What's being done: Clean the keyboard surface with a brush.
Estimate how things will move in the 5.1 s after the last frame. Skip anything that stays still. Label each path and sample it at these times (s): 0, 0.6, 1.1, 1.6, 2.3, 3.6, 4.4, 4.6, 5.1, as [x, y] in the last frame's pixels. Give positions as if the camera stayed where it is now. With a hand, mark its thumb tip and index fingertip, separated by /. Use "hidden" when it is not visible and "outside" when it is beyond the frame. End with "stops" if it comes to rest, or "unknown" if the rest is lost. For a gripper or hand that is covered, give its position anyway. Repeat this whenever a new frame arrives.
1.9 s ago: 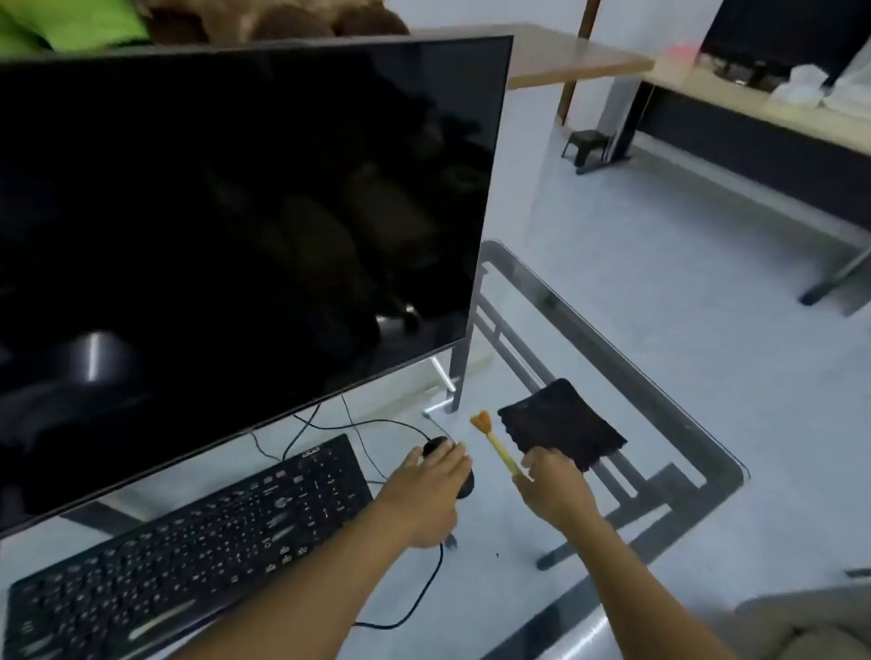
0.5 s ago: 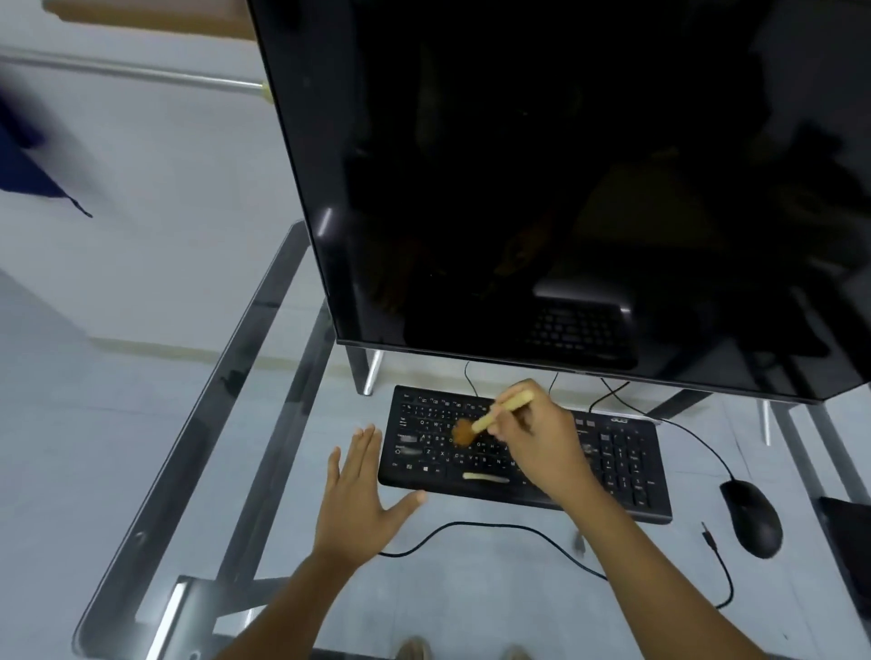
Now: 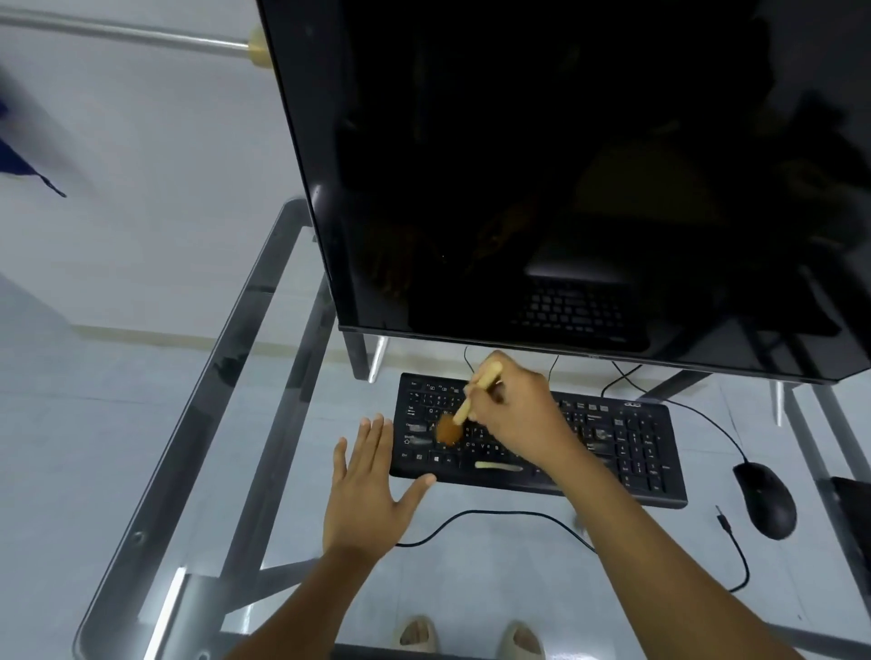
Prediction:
small yellow-handled brush with brown bristles: [467, 404] [441, 367] [445, 371] [494, 379] [430, 460] [449, 373] [439, 373] [473, 380] [492, 404]
right hand: [475, 387]/[477, 390] [440, 361]/[440, 362] [448, 362]/[443, 362] [493, 376]/[490, 378] [432, 441]/[437, 449] [446, 368]/[449, 373] [437, 367]/[438, 374] [470, 374]/[472, 378] [494, 398]/[494, 400]

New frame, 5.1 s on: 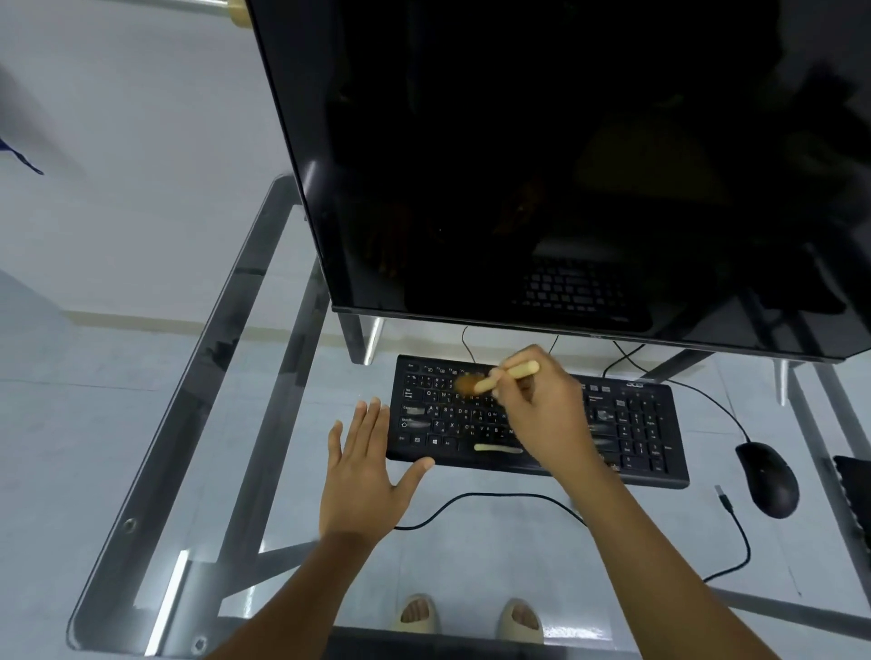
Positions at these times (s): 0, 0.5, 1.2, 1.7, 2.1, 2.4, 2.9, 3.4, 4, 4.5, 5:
small yellow-handled brush with brown bristles: [495, 378] [485, 410] [455, 363] [502, 371] [492, 383] [514, 385] [553, 368] [593, 373] [600, 420] [597, 396] [682, 411]
left hand: [427, 455]/[384, 404] [431, 455]/[387, 404] [418, 456]/[373, 407] [461, 455]/[406, 363] [467, 464]/[407, 367] [450, 439]/[409, 377] [504, 480]/[464, 405] [532, 475]/[492, 399] [550, 477]/[519, 394] [559, 475]/[526, 391] [611, 474]/[573, 391]
right hand: [497, 372]/[498, 375] [485, 380]/[496, 399] [463, 357]/[459, 356] [513, 366]/[511, 364] [511, 375]/[508, 373] [527, 378]/[525, 378] [558, 366]/[554, 366] [601, 372]/[598, 369] [615, 398]/[609, 399] [617, 376]/[615, 376] [704, 392]/[698, 395]

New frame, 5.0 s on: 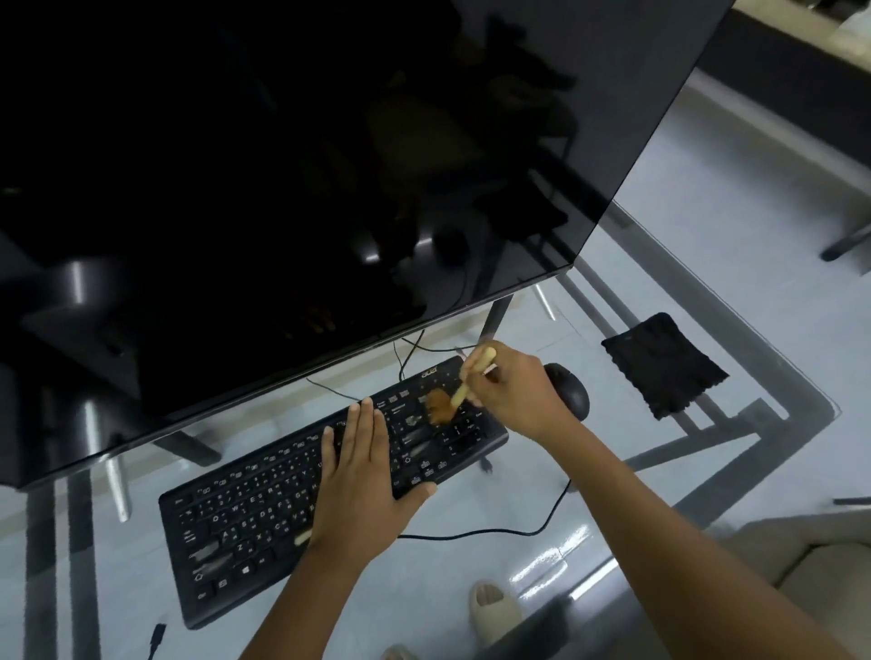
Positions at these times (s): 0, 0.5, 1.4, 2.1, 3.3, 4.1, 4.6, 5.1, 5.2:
small yellow-handled brush with brown bristles: [461, 391] [489, 393] [488, 407] [486, 402] [370, 460] [275, 443] [159, 482] [152, 480] [139, 524]
left hand: [433, 480]/[375, 413] [426, 493]/[371, 422] [429, 487]/[377, 417] [429, 487]/[378, 411] [266, 564]/[166, 519] [258, 585]/[173, 544] [248, 580]/[147, 538] [240, 584]/[121, 553] [231, 591]/[97, 561]
right hand: [472, 364]/[467, 370] [498, 373]/[498, 381] [495, 374]/[499, 384] [489, 363]/[494, 371] [367, 424]/[369, 434] [269, 433]/[271, 439] [151, 474]/[158, 479] [154, 467]/[153, 471] [142, 496]/[142, 505]

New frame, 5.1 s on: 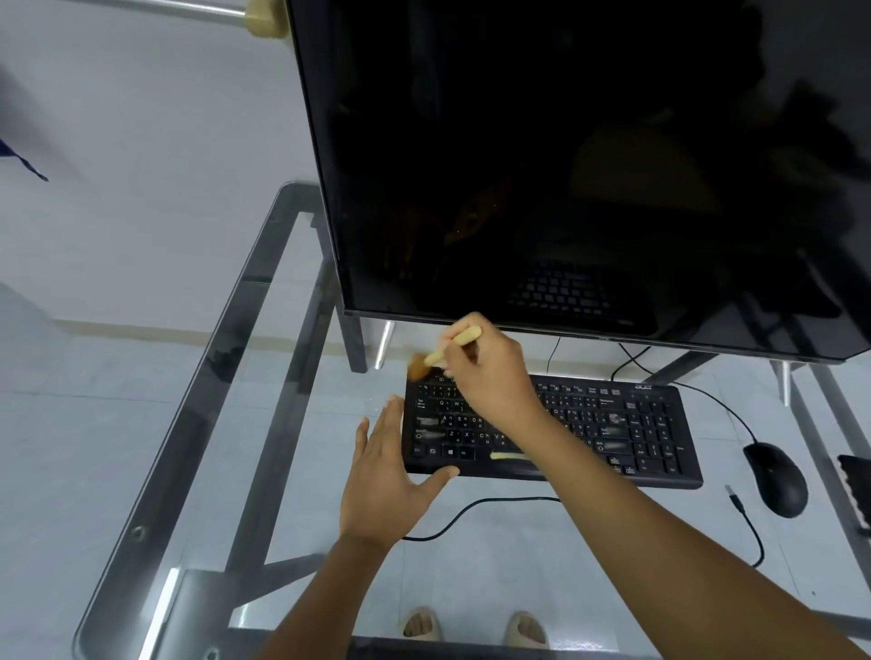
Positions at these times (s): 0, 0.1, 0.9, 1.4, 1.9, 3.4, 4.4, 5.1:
small yellow-handled brush with brown bristles: [442, 352] [422, 378] [442, 370] [500, 402] [501, 387] [512, 368] [594, 392] [624, 419]
left hand: [456, 462]/[393, 392] [448, 463]/[380, 389] [445, 472]/[383, 400] [470, 468]/[409, 379] [474, 472]/[408, 382] [456, 472]/[397, 387] [543, 480]/[490, 403] [555, 475]/[503, 405]
right hand: [447, 344]/[445, 346] [431, 360]/[429, 366] [449, 364]/[445, 366] [503, 385]/[502, 390] [503, 369]/[503, 375] [510, 360]/[516, 365] [598, 388]/[598, 390] [635, 411]/[634, 410]

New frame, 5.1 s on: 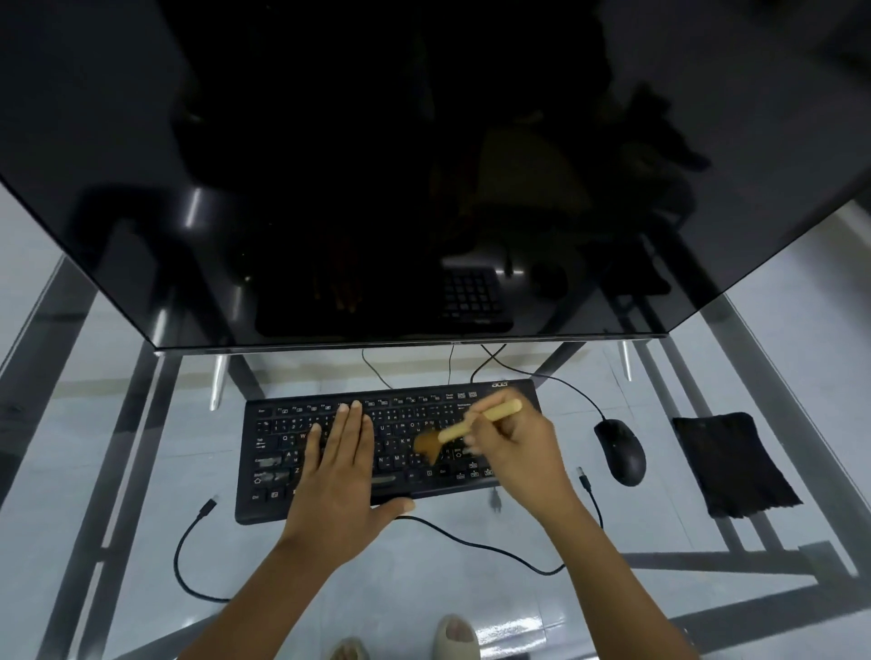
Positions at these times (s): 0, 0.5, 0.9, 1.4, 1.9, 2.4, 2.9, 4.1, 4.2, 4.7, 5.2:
small yellow-handled brush with brown bristles: [465, 427] [530, 378] [542, 413] [583, 410] [573, 392] [465, 411] [391, 432] [299, 412] [305, 393] [282, 391] [321, 414]
left hand: [413, 493]/[363, 425] [422, 492]/[375, 421] [448, 487]/[400, 416] [474, 484]/[425, 413] [470, 481]/[424, 412] [388, 483]/[331, 424] [327, 513]/[249, 443] [312, 509]/[232, 446] [314, 510]/[235, 447] [314, 510]/[234, 446] [308, 509]/[225, 448]
right hand: [476, 417]/[472, 417] [538, 370]/[540, 371] [557, 399]/[553, 401] [593, 407]/[587, 407] [575, 392]/[570, 391] [472, 400]/[471, 403] [403, 417]/[401, 417] [311, 404]/[300, 408] [309, 393]/[294, 396] [277, 392]/[263, 395] [332, 396]/[319, 403]

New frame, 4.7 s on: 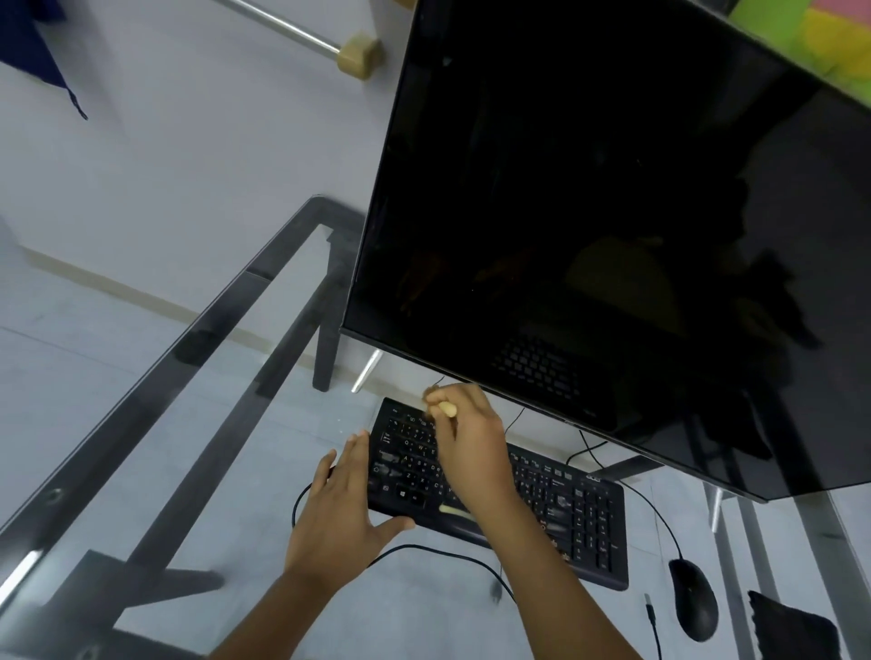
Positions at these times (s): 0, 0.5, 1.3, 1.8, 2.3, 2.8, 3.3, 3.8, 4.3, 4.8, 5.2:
small yellow-handled brush with brown bristles: [440, 404] [458, 437] [479, 457] [503, 432] [533, 454] [543, 472] [515, 468] [585, 486] [597, 472] [649, 499] [638, 521]
left hand: [419, 517]/[368, 431] [410, 513]/[359, 429] [414, 510]/[366, 428] [412, 513]/[364, 431] [411, 514]/[360, 432] [421, 512]/[373, 429] [410, 514]/[366, 431] [506, 530]/[491, 439] [518, 549]/[496, 457] [567, 564]/[544, 470] [559, 569]/[544, 472]
right hand: [435, 403]/[424, 401] [471, 425]/[462, 427] [487, 447]/[481, 449] [506, 429]/[496, 427] [548, 453]/[540, 448] [560, 462]/[554, 462] [537, 459]/[531, 457] [601, 485]/[596, 481] [600, 468]/[596, 466] [659, 496]/[647, 493] [658, 517]/[651, 517]

